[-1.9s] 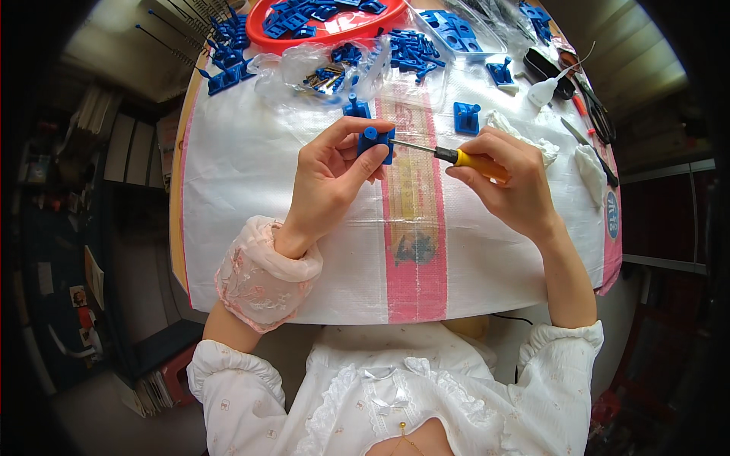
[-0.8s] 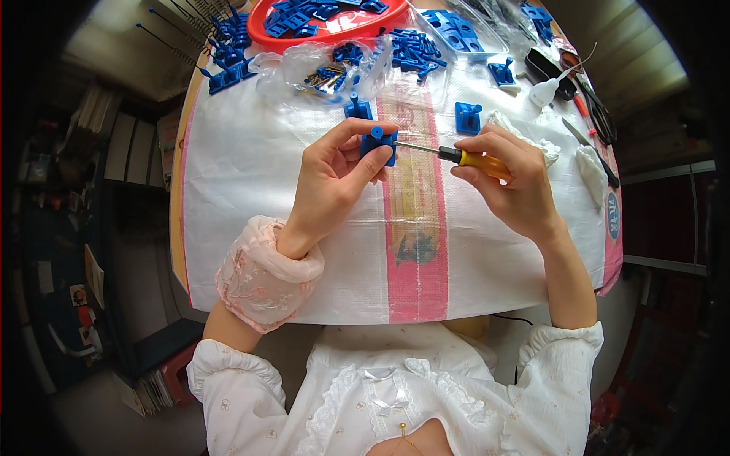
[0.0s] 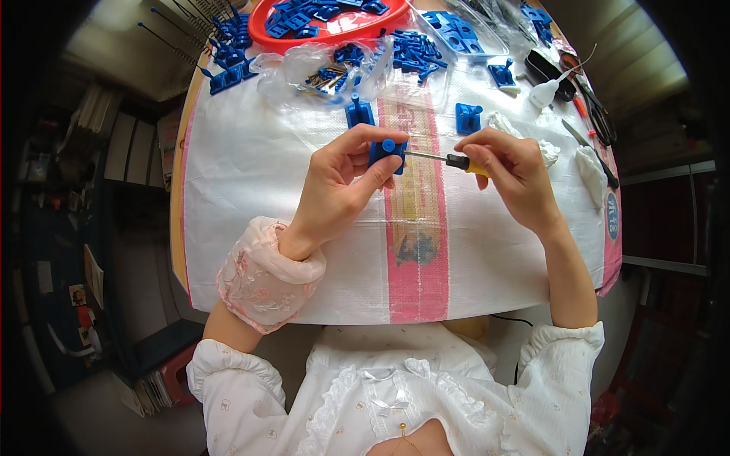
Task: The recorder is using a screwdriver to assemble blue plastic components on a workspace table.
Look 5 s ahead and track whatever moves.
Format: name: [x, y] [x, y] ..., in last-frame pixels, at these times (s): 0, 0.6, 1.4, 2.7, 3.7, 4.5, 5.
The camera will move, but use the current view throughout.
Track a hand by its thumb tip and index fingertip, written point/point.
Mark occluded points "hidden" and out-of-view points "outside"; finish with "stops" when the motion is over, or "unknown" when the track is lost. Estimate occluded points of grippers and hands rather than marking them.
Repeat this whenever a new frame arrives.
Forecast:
left hand: [399, 161]/[404, 137] [391, 152]/[395, 128] [392, 155]/[394, 134] [394, 157]/[398, 131] [396, 157]/[387, 120] [398, 158]/[395, 121] [403, 170]/[404, 134]
right hand: [465, 155]/[464, 152] [456, 169]/[466, 158] [455, 172]/[466, 157] [456, 168]/[461, 165] [454, 174]/[466, 160] [454, 174]/[464, 160] [460, 179]/[469, 164]

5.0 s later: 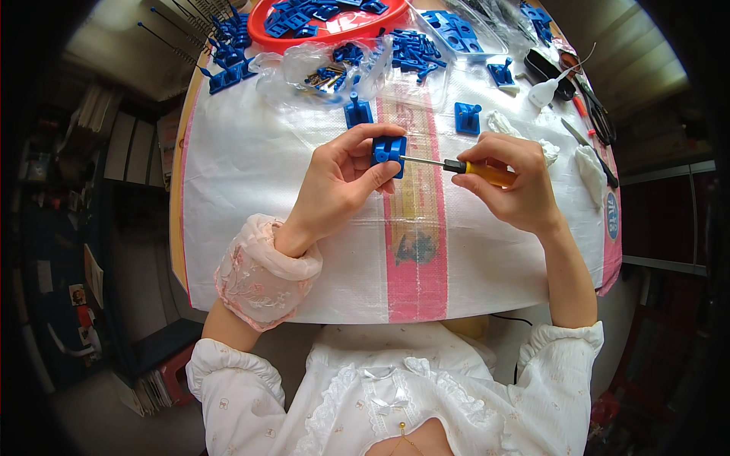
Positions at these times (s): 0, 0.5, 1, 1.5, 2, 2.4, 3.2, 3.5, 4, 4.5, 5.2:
right hand: [458, 178]/[467, 163] [456, 177]/[462, 173] [459, 172]/[461, 189] [457, 172]/[461, 186] [455, 164]/[454, 164] [452, 170]/[459, 162] [455, 171]/[460, 145] [450, 169]/[461, 160] [451, 168]/[460, 157] [451, 167]/[458, 149] [458, 166]/[462, 153]

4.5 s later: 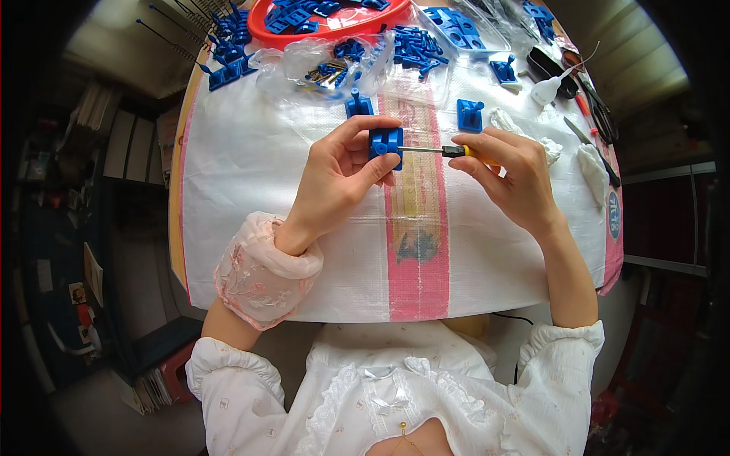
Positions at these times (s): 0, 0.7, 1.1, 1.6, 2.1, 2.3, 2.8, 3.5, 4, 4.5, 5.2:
right hand: [454, 164]/[461, 146] [462, 163]/[466, 150] [461, 162]/[463, 164] [458, 173]/[468, 157] [454, 168]/[464, 158] [460, 168]/[464, 158] [463, 168]/[467, 164] [451, 171]/[464, 169] [458, 166]/[468, 150] [461, 166]/[475, 172] [454, 179]/[469, 163]

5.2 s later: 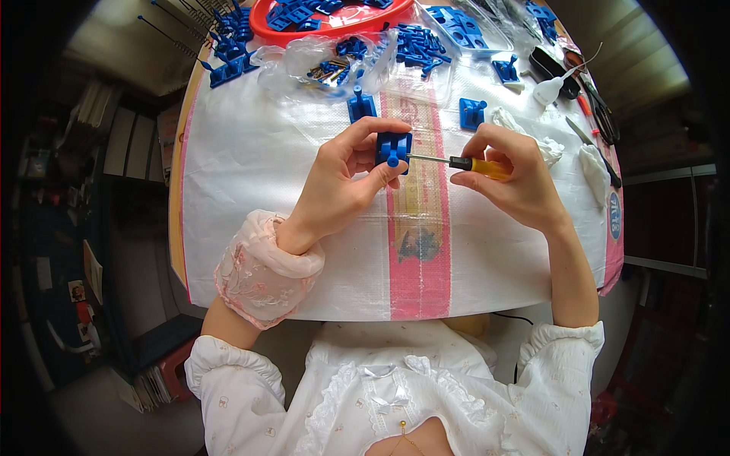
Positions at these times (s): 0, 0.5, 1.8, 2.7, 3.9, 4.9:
blue plastic base with peg: [394, 150] [397, 153] [394, 149] [397, 151] [391, 151] [423, 170]
left hand: [407, 167]/[409, 131] [402, 172]/[413, 135] [407, 167]/[408, 129] [404, 171]/[412, 132] [406, 163]/[409, 135] [421, 189]/[422, 157]
right hand: [458, 178]/[472, 162] [465, 175]/[470, 174] [457, 172]/[465, 160] [460, 180]/[474, 157] [464, 171]/[482, 176] [443, 180]/[441, 156]

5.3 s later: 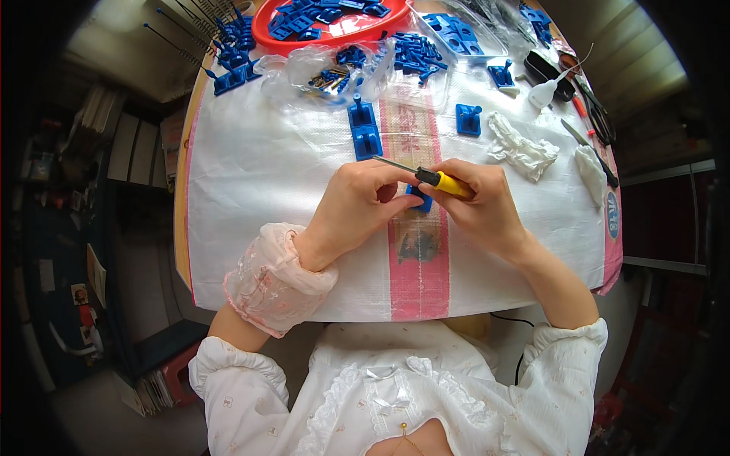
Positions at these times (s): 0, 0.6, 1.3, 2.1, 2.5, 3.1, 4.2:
yellow-handled screwdriver: [431, 178] [472, 137] [425, 107] [489, 98] [468, 115] [473, 132] [468, 164]
blue plastic base with peg: [420, 198] [446, 149] [417, 132] [400, 119] stops
blue plastic base with peg: [468, 120] [468, 120] [468, 120] [469, 120] [447, 149] [407, 162] [399, 160]
left hand: [414, 199]/[418, 179] [412, 175]/[406, 172] [421, 207]/[418, 204] [418, 207]/[416, 205] [420, 190]/[420, 163] [402, 167]/[409, 142] [390, 153]/[406, 139]
right hand: [429, 189]/[430, 174] [461, 152]/[461, 138] [423, 122]/[428, 118] [475, 115]/[484, 101] [459, 140]/[467, 135] [478, 157]/[494, 141] [487, 176]/[495, 166]

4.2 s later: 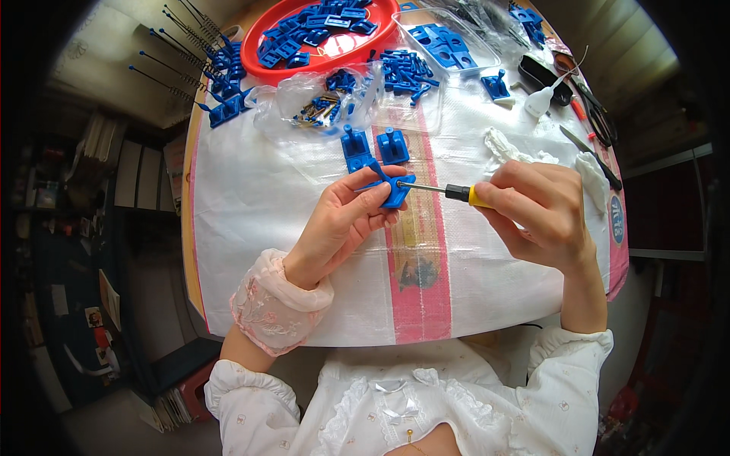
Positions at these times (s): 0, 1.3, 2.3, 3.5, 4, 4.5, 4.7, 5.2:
yellow-handled screwdriver: [462, 194] [453, 190] [451, 189] [448, 180] stops
blue plastic base with peg: [395, 189] [389, 186] [385, 184] stops
right hand: [482, 204]/[488, 195] [463, 202]/[480, 193] [450, 205]/[467, 191] [451, 191]/[465, 182] [452, 187]/[462, 183] [457, 195]/[472, 180] [460, 195]/[475, 181] [455, 188]/[467, 182]

